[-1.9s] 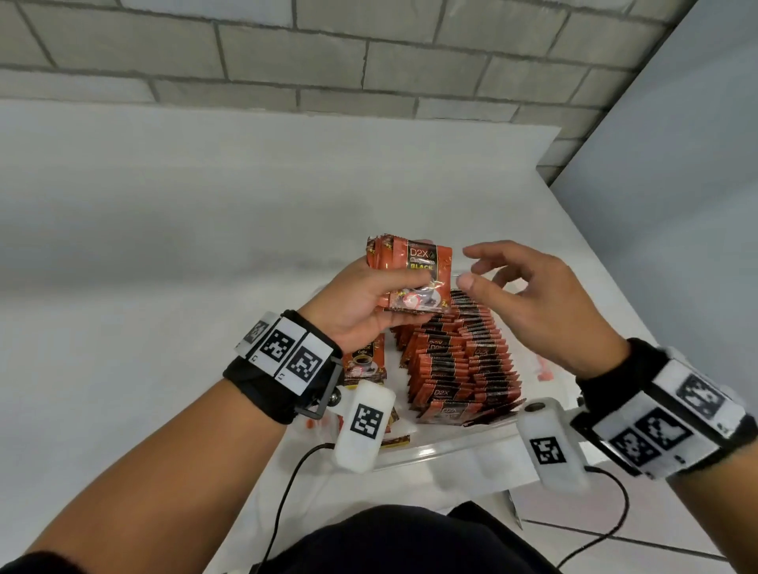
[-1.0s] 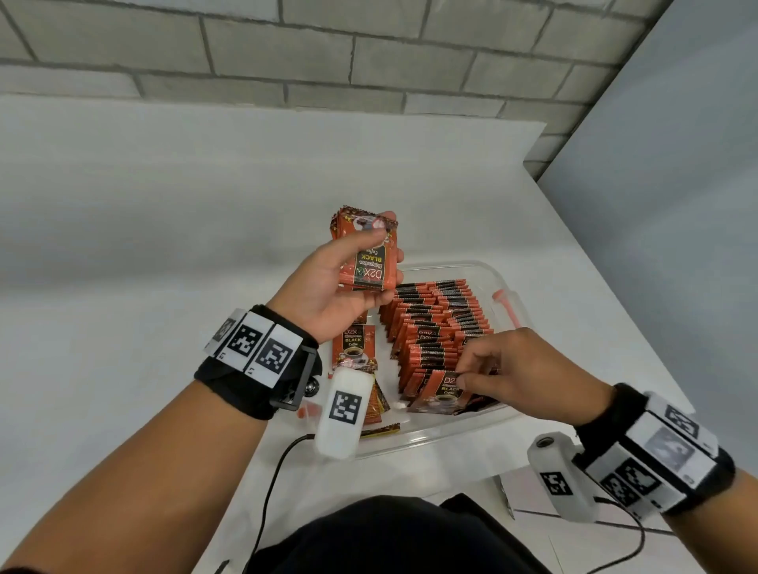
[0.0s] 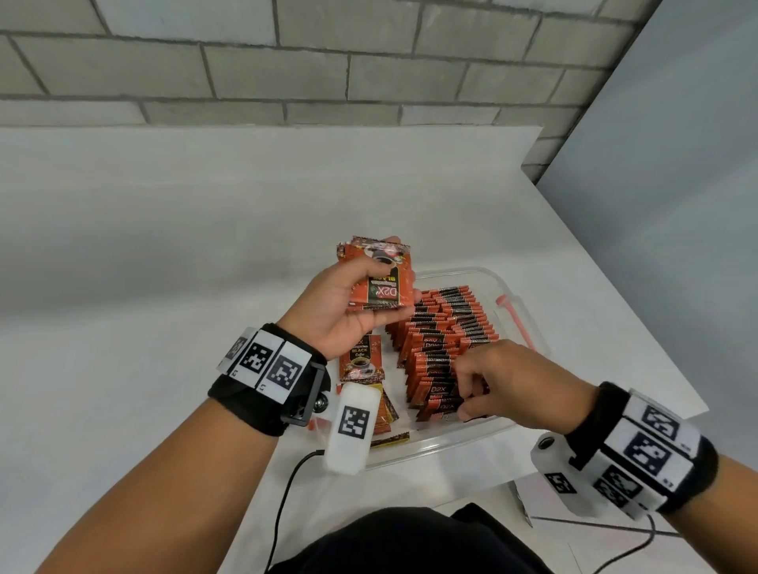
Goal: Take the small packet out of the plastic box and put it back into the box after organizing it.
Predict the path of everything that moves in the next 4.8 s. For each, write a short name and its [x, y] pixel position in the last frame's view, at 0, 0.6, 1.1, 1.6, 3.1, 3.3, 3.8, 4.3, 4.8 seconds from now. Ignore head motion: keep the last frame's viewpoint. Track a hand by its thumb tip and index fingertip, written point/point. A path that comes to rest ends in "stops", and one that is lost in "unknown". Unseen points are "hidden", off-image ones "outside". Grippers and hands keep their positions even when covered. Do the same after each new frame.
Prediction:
stack of orange coffee sachets: [378, 273] [395, 277] [384, 268] [383, 270] [400, 290] [390, 283] [386, 281] [384, 277] [383, 276]
orange coffee sachet: hidden [448, 292] [454, 294] [451, 406] hidden hidden hidden hidden hidden
orange coffee sachet: hidden hidden hidden hidden [431, 306] [452, 319] [454, 413] [446, 413] [445, 412]
left hand: [391, 267]/[405, 259] [436, 292]/[445, 263] [411, 254]/[416, 260] [405, 256]/[413, 259] [437, 305]/[446, 267] [416, 259]/[429, 254] [404, 260]/[420, 252] [404, 256]/[417, 254] [404, 256]/[414, 254]
right hand: [453, 416]/[467, 404] [454, 277]/[423, 245] [476, 284]/[465, 271] [456, 397]/[433, 388] [448, 287]/[443, 276] [471, 303]/[470, 299] [468, 407]/[463, 408] [461, 408]/[452, 410] [467, 408]/[466, 410]

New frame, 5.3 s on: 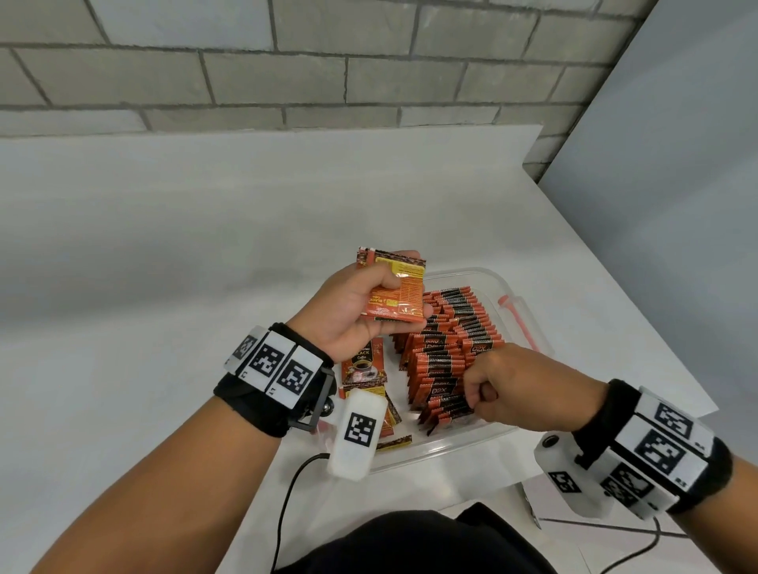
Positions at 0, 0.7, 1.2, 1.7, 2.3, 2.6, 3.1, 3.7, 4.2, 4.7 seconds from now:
stack of orange coffee sachets: [393, 285] [393, 286] [411, 288] [396, 281] [402, 288] [402, 291] [401, 293] [403, 296] [410, 279] [396, 281]
orange coffee sachet: hidden [429, 253] [443, 298] [519, 383] hidden hidden hidden hidden hidden hidden
orange coffee sachet: hidden hidden hidden hidden hidden hidden hidden [446, 300] [469, 291] [477, 393]
left hand: [400, 279]/[422, 261] [405, 237]/[421, 261] [444, 301]/[453, 284] [417, 255]/[429, 254] [424, 265]/[432, 264] [426, 266]/[431, 264] [415, 278]/[423, 275] [440, 273]/[447, 275] [444, 290]/[447, 269] [413, 265]/[420, 266]
right hand: [473, 407]/[469, 415] [450, 260]/[466, 258] [455, 282]/[444, 256] [527, 366]/[514, 368] [507, 386]/[496, 394] [505, 387]/[500, 394] [511, 389]/[511, 391] [460, 275]/[449, 261] [482, 290]/[478, 275] [481, 381]/[448, 356]

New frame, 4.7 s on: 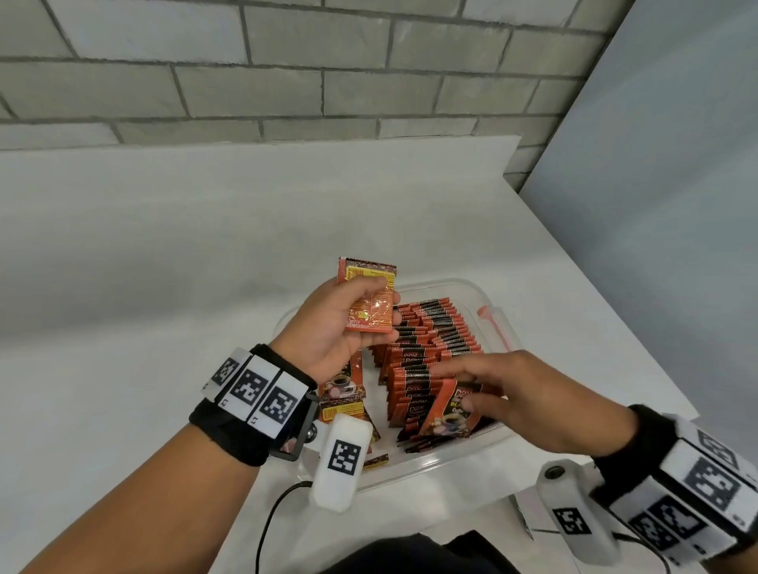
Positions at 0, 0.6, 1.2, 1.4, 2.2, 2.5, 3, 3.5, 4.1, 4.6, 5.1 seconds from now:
stack of orange coffee sachets: [368, 295] [367, 300] [367, 302] [366, 302] [401, 319] [426, 286] [435, 316] [499, 402] hidden hidden hidden
orange coffee sachet: [452, 408] [428, 433] [419, 435] [417, 432] hidden hidden hidden hidden hidden hidden hidden
left hand: [386, 278]/[392, 279] [384, 280]/[390, 280] [384, 283]/[390, 285] [384, 285]/[393, 283] [414, 313]/[423, 298] [401, 260]/[414, 280] [435, 313]/[441, 303] [385, 312]/[377, 323] [398, 334]/[399, 349] [398, 334]/[402, 352] [392, 328]/[387, 347]
right hand: [457, 396]/[422, 371] [440, 421]/[412, 416] [441, 423]/[433, 436] [441, 417]/[433, 431] [442, 311]/[437, 299] [448, 292]/[453, 292] [440, 295]/[425, 258] [499, 379]/[489, 389] [486, 406]/[471, 421] [488, 396]/[482, 408] [467, 336]/[472, 312]

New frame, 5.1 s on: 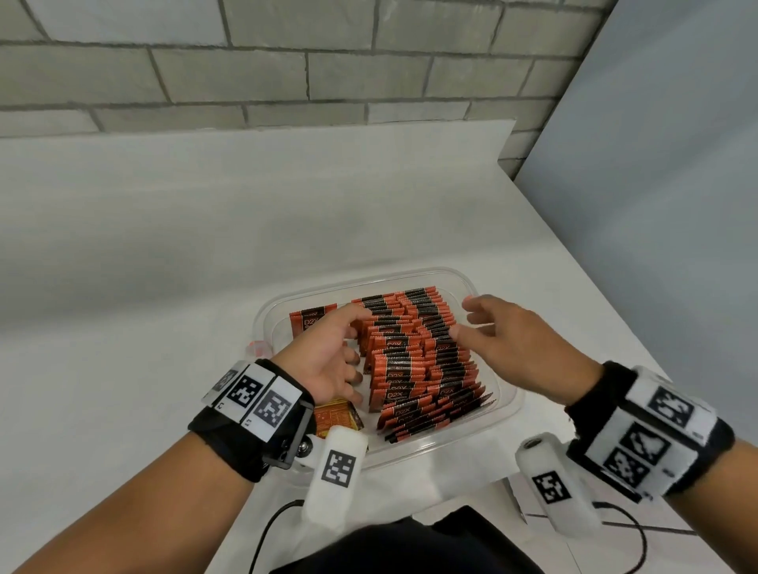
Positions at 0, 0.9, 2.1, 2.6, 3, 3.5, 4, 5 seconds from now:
bunch of orange and yellow sachets: [336, 417] [336, 417] [336, 417] [336, 417] [336, 417] [304, 391] [302, 391] [309, 395]
rows of upright orange-black sachets: [419, 361] [413, 360] [413, 360] [411, 360] [407, 370] stops
left hand: [374, 318]/[372, 337] [377, 305]/[395, 331] [371, 295]/[391, 326] [367, 293]/[385, 323] [258, 245]/[289, 262] [265, 325]/[270, 306] stops
right hand: [447, 325]/[455, 301] [440, 298]/[433, 317] [427, 284]/[414, 310] [419, 279]/[409, 307] [394, 288]/[408, 267] [311, 330]/[320, 318] [309, 339]/[303, 332] [300, 344]/[294, 319]

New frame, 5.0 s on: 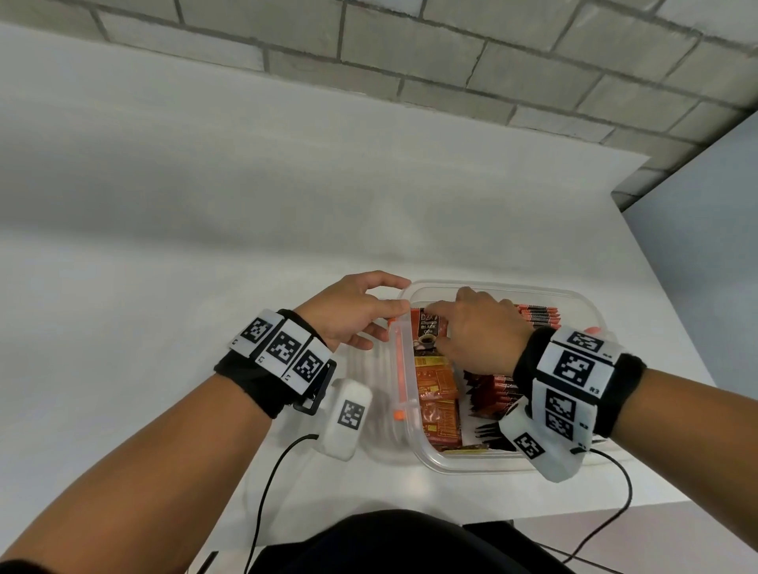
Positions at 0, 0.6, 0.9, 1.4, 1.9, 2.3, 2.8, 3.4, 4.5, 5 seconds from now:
bunch of orange and yellow sachets: [436, 383] [437, 386] [439, 389] [441, 409] [439, 417] [435, 416] [438, 415] [444, 426] [441, 419] [442, 419]
right hand: [432, 331]/[421, 304] [426, 339]/[421, 321] [434, 332]/[433, 312] [431, 385]/[431, 375] [437, 415]/[418, 361] [448, 434]/[414, 372] [445, 434]/[419, 376] [427, 425]/[410, 386] [436, 408]/[410, 365] [446, 445]/[417, 381]

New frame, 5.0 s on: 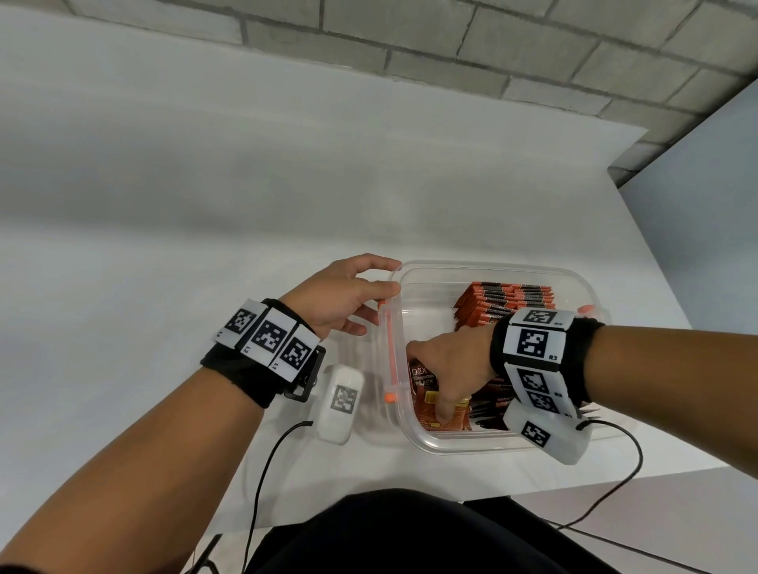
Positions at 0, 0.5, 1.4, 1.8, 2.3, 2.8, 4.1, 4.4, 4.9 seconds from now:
bunch of orange and yellow sachets: [436, 400] [432, 402] [438, 402] [441, 399] [535, 313] [555, 269] [576, 294] [576, 294] [567, 290]
left hand: [400, 285]/[405, 267] [400, 285]/[404, 268] [401, 286]/[406, 269] [403, 285]/[405, 269] [556, 288]/[536, 257] [582, 284]/[584, 265] [571, 320]/[567, 304] [540, 297]/[557, 294] [535, 282]/[553, 274]
right hand: [438, 426]/[410, 364] [435, 425]/[405, 368] [441, 433]/[418, 380] [441, 418]/[413, 375] [532, 338]/[509, 295] [581, 295]/[562, 249] [602, 290]/[602, 271] [608, 292]/[598, 271] [601, 293]/[587, 268]

